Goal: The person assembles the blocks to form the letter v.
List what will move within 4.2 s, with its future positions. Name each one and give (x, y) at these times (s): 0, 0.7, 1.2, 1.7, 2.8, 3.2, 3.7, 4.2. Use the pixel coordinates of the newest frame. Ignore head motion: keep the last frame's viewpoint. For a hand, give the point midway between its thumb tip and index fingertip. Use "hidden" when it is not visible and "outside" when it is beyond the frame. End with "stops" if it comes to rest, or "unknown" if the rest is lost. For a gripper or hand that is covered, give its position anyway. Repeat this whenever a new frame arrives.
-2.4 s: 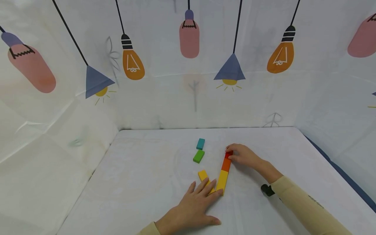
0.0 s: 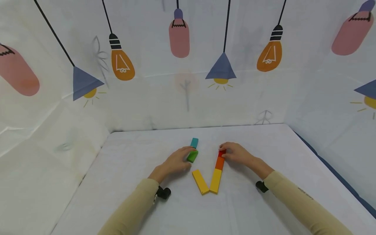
left hand: (193, 159) (193, 160) (195, 160) (196, 161) (191, 156) (191, 158) (192, 163) (192, 167)

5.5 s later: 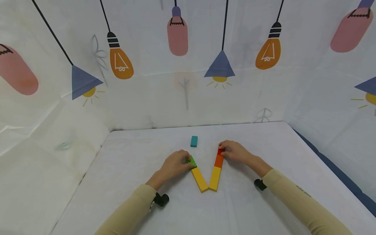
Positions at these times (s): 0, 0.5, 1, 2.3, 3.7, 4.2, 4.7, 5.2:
left hand: (192, 166) (193, 166) (193, 167) (193, 166) (189, 154) (190, 150) (192, 147) (195, 144)

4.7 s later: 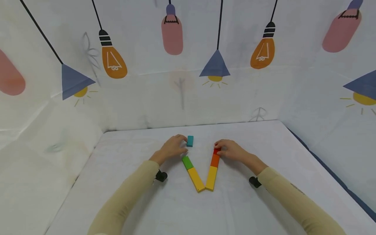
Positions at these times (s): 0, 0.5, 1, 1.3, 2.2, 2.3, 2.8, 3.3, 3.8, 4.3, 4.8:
teal block: (190, 141) (190, 141) (190, 141) (190, 141) (189, 142) (188, 142) (184, 143) (182, 145) (182, 147) stops
left hand: (187, 147) (190, 144) (191, 144) (191, 145) (190, 146) (189, 145) (186, 146) (183, 149) (183, 151) (181, 152) (181, 154)

